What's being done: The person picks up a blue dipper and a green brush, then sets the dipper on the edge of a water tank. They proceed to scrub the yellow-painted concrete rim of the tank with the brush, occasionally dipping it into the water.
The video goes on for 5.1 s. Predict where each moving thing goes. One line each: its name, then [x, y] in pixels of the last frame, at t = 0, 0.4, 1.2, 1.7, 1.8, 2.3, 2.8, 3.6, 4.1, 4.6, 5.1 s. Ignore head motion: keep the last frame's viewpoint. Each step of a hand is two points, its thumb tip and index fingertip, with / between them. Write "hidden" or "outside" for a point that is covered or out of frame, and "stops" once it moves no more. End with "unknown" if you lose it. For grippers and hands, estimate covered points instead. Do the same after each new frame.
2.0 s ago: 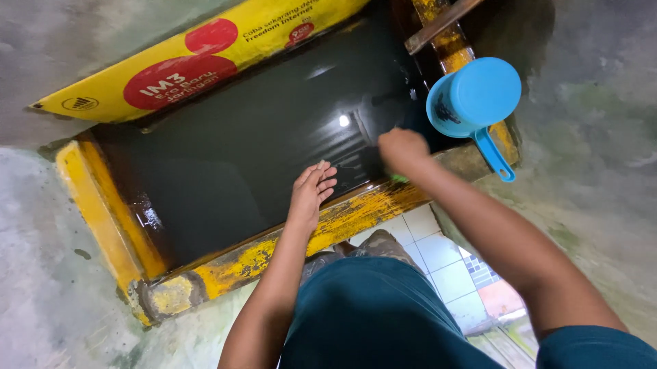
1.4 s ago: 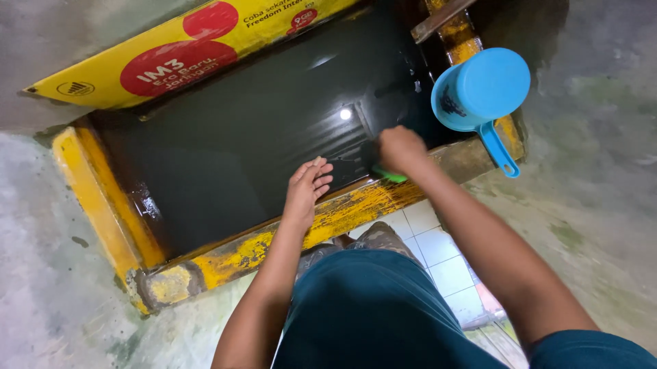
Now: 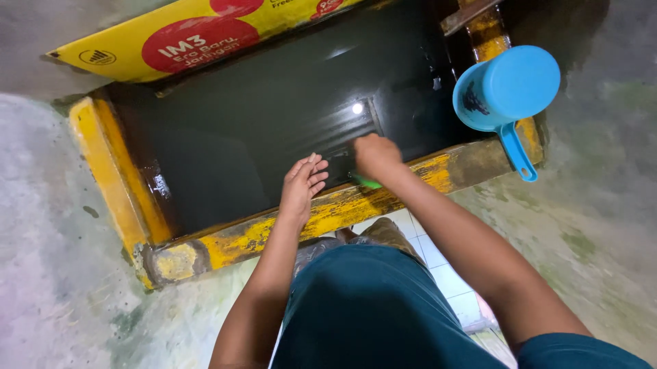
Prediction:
green scrub brush: [366, 179] [411, 165] [380, 181] [372, 180] [357, 185] [355, 182] [335, 183] [335, 180] [266, 202] [309, 186] [266, 199]
left hand: [313, 158]/[320, 158] [323, 168]/[330, 167] [309, 174]/[316, 174] [300, 178]/[308, 176] [292, 180]/[302, 176] [276, 184]/[286, 181] [256, 188]/[268, 184] [223, 199]/[238, 195] [200, 206]/[216, 200] [192, 208]/[209, 203] [189, 209]/[206, 205]
right hand: [363, 164]/[363, 157] [411, 146]/[413, 140] [372, 165]/[379, 160] [362, 164]/[366, 158] [345, 170]/[345, 166] [344, 169]/[345, 163] [323, 170]/[326, 163] [324, 170]/[328, 162] [254, 188]/[254, 185] [299, 177]/[302, 169] [252, 188]/[254, 182]

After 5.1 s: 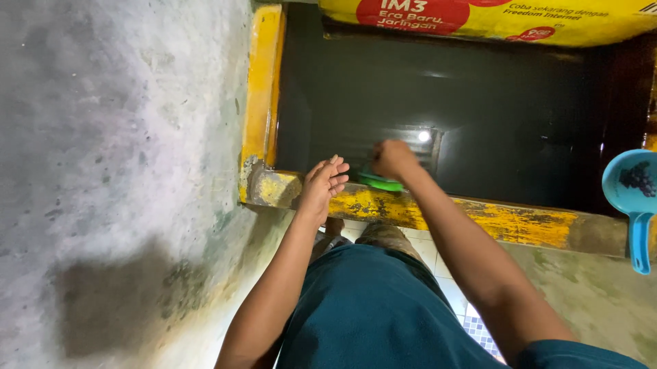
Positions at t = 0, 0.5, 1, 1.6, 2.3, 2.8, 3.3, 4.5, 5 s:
green scrub brush: [380, 180] [407, 184] [374, 175] [394, 172] [329, 162] [375, 170] [311, 161] [304, 160] [346, 166]
left hand: [334, 159]/[342, 162] [335, 160]/[342, 162] [315, 158]/[324, 158] [298, 160]/[306, 159] [284, 163]/[294, 161] [290, 160]/[300, 159] [266, 169]/[278, 166] [269, 165]/[281, 163] [271, 163]/[280, 161]
right hand: [374, 165]/[376, 159] [402, 169]/[403, 163] [369, 158]/[370, 151] [388, 160]/[394, 155] [321, 148]/[324, 142] [373, 156]/[376, 152] [304, 147]/[309, 142] [294, 147]/[300, 140] [340, 152]/[344, 147]

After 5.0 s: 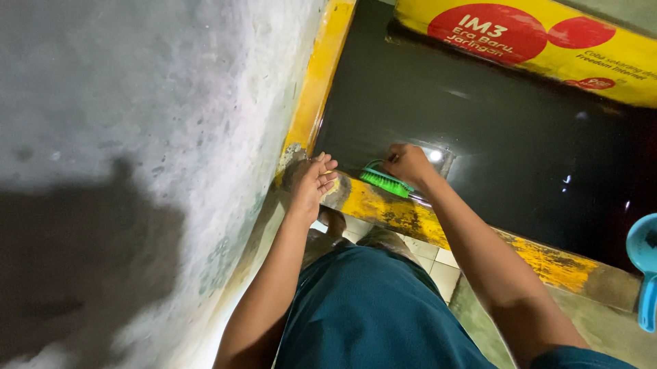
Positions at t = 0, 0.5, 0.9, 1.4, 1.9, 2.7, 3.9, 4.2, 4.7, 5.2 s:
green scrub brush: [386, 179] [334, 165] [326, 166] [324, 172] [317, 173] [273, 185] [282, 184] [255, 192] [248, 194] [235, 198]
left hand: [322, 157]/[328, 158] [295, 170]/[304, 168] [295, 175]/[302, 174] [293, 188]/[303, 184] [299, 211]/[307, 206] [262, 213]/[273, 208] [219, 237]/[234, 231] [217, 238]/[233, 233] [208, 253]/[222, 245] [190, 258]/[207, 248]
right hand: [384, 165]/[389, 161] [331, 154]/[338, 147] [323, 156]/[331, 145] [324, 190]/[330, 167] [323, 192]/[322, 169] [285, 203]/[278, 179] [273, 201]/[293, 183] [250, 209]/[261, 188] [244, 209]/[255, 188] [230, 215]/[239, 195]

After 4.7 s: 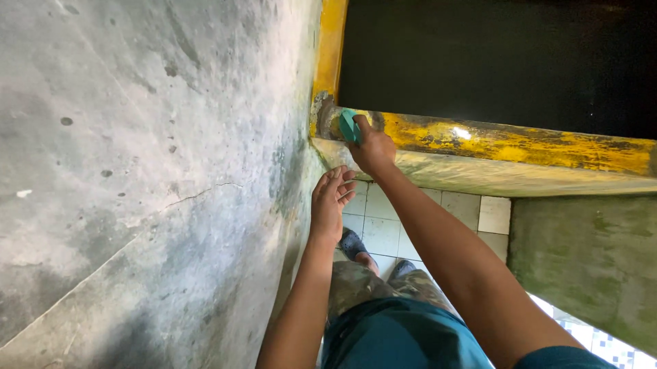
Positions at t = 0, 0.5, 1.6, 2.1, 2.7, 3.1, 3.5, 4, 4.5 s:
green scrub brush: [350, 126] [341, 130] [316, 172] [316, 186] [289, 179] [319, 192] [339, 190] [330, 195] [410, 211]
left hand: [337, 172]/[345, 168] [324, 179]/[333, 172] [302, 223]/[312, 215] [293, 245]/[303, 234] [284, 247]/[295, 237] [290, 248]/[301, 240] [319, 251]/[330, 244] [339, 254]/[347, 245] [384, 258]/[390, 251]
right hand: [349, 143]/[356, 118] [338, 150]/[345, 125] [308, 194]/[314, 190] [309, 205]/[316, 202] [280, 201]/[287, 195] [313, 210]/[317, 205] [333, 212]/[334, 204] [331, 210]/[333, 208] [400, 230]/[400, 225]

